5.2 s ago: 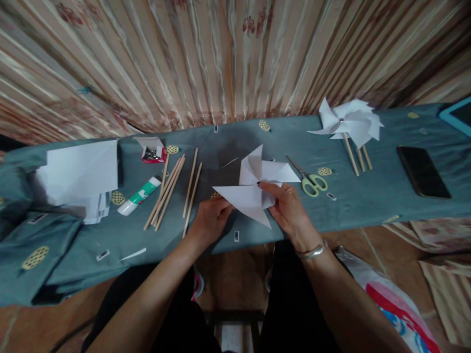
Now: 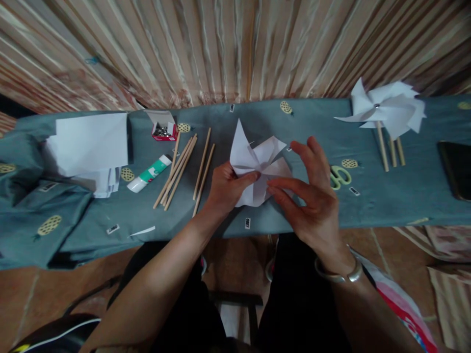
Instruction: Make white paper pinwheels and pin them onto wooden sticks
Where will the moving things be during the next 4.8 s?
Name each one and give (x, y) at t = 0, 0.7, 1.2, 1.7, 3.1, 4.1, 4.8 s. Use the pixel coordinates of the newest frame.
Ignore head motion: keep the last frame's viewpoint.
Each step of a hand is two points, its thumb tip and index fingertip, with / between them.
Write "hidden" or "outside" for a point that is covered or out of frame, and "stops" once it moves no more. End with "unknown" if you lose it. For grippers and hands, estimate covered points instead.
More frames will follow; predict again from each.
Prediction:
white paper pinwheel: (258, 172) (261, 176) (262, 177) stops
left hand: (263, 175)/(258, 169) (269, 181)/(261, 177) (269, 182)/(262, 178) (272, 189)/(264, 179) (268, 187)/(263, 181) stops
right hand: (275, 189)/(266, 187) (272, 183)/(265, 183) (271, 183)/(264, 179) (271, 184)/(284, 155) (267, 187)/(272, 163) (265, 181)/(277, 164) (265, 184)/(273, 168)

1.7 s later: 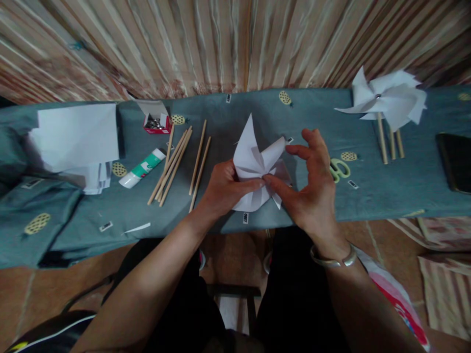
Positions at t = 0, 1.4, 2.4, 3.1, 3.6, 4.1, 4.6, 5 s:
white paper pinwheel: (261, 174) (262, 176) (264, 173) (262, 173) (261, 168) (238, 157) (249, 163) (250, 163)
left hand: (270, 182)/(262, 172) (266, 181)/(261, 175) (266, 176)/(259, 175) (264, 179)/(260, 174) (261, 174)/(255, 169) (243, 158)/(235, 152) (252, 167)/(245, 161) (254, 165)/(246, 159)
right hand: (270, 178)/(283, 146) (265, 181)/(270, 156) (263, 175)/(275, 157) (263, 177)/(271, 161) (279, 169)/(285, 153) (295, 186)/(290, 182) (288, 190)/(280, 191) (296, 192)/(290, 193)

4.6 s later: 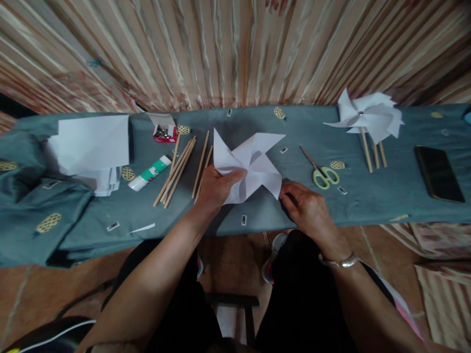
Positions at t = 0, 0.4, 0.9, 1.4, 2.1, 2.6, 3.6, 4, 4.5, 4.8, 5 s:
white paper pinwheel: (247, 170) (249, 169) (251, 170) (253, 171) (264, 179) (265, 179) (266, 183) stops
silver thumbtack: (286, 192) (286, 192) (284, 194) (296, 189) (269, 185) (271, 185) (272, 189) (272, 190) (273, 193) (270, 189) (269, 187)
left hand: (250, 173)/(244, 168) (252, 171)/(245, 166) (256, 172)/(247, 169) (255, 175)/(250, 169) (267, 183)/(262, 186) (267, 183)/(262, 189) (266, 189)/(267, 183) (267, 191)/(267, 185) (268, 194)/(267, 188) (265, 190)/(263, 189) (265, 189)/(263, 188)
right hand: (283, 195)/(276, 196) (291, 197)/(285, 198) (286, 195)/(282, 193) (299, 193)/(295, 191) (274, 189)/(273, 187) (274, 189)/(274, 187) (272, 191)/(278, 190) (272, 191)/(288, 166) (271, 193)/(285, 166) (269, 191)/(284, 165) (268, 189)/(282, 167)

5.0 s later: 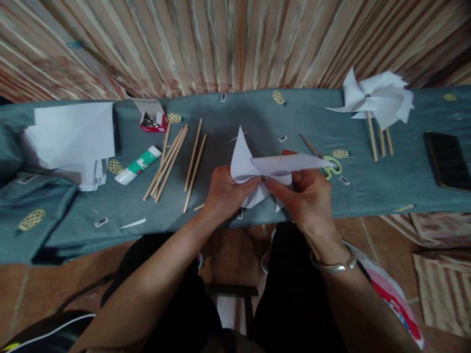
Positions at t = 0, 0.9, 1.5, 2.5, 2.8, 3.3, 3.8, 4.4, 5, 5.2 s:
white paper pinwheel: (263, 176) (256, 175) (256, 175) (256, 177) (256, 177) (256, 178) (256, 177) (259, 179) (285, 189) (284, 192)
wooden stick: (201, 207) (201, 207) (201, 207) hidden hidden hidden hidden hidden (240, 185) (240, 183)
left hand: (261, 180)/(259, 179) (255, 178)/(253, 173) (258, 181)/(257, 175) (257, 179)/(251, 179) (257, 179)/(251, 180) (256, 179)/(250, 181) (257, 181)/(252, 178) (255, 180)/(252, 172) (239, 187)/(243, 185) (238, 183)/(241, 183)
right hand: (264, 179)/(280, 155) (259, 180)/(273, 156) (260, 178)/(270, 158) (259, 180)/(268, 162) (259, 181)/(268, 162) (258, 180)/(269, 161) (259, 179)/(268, 167) (263, 182)/(273, 169) (288, 191)/(301, 170) (290, 195)/(300, 171)

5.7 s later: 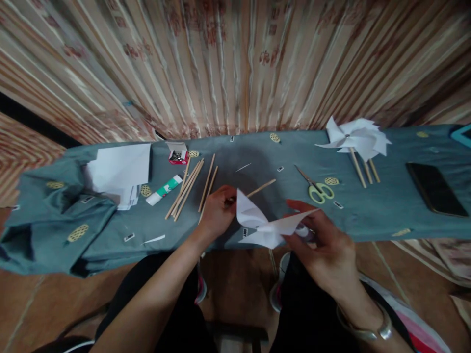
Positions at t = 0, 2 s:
wooden stick: (248, 195) (257, 225)
left hand: (243, 200)/(247, 201) (249, 229)/(254, 228)

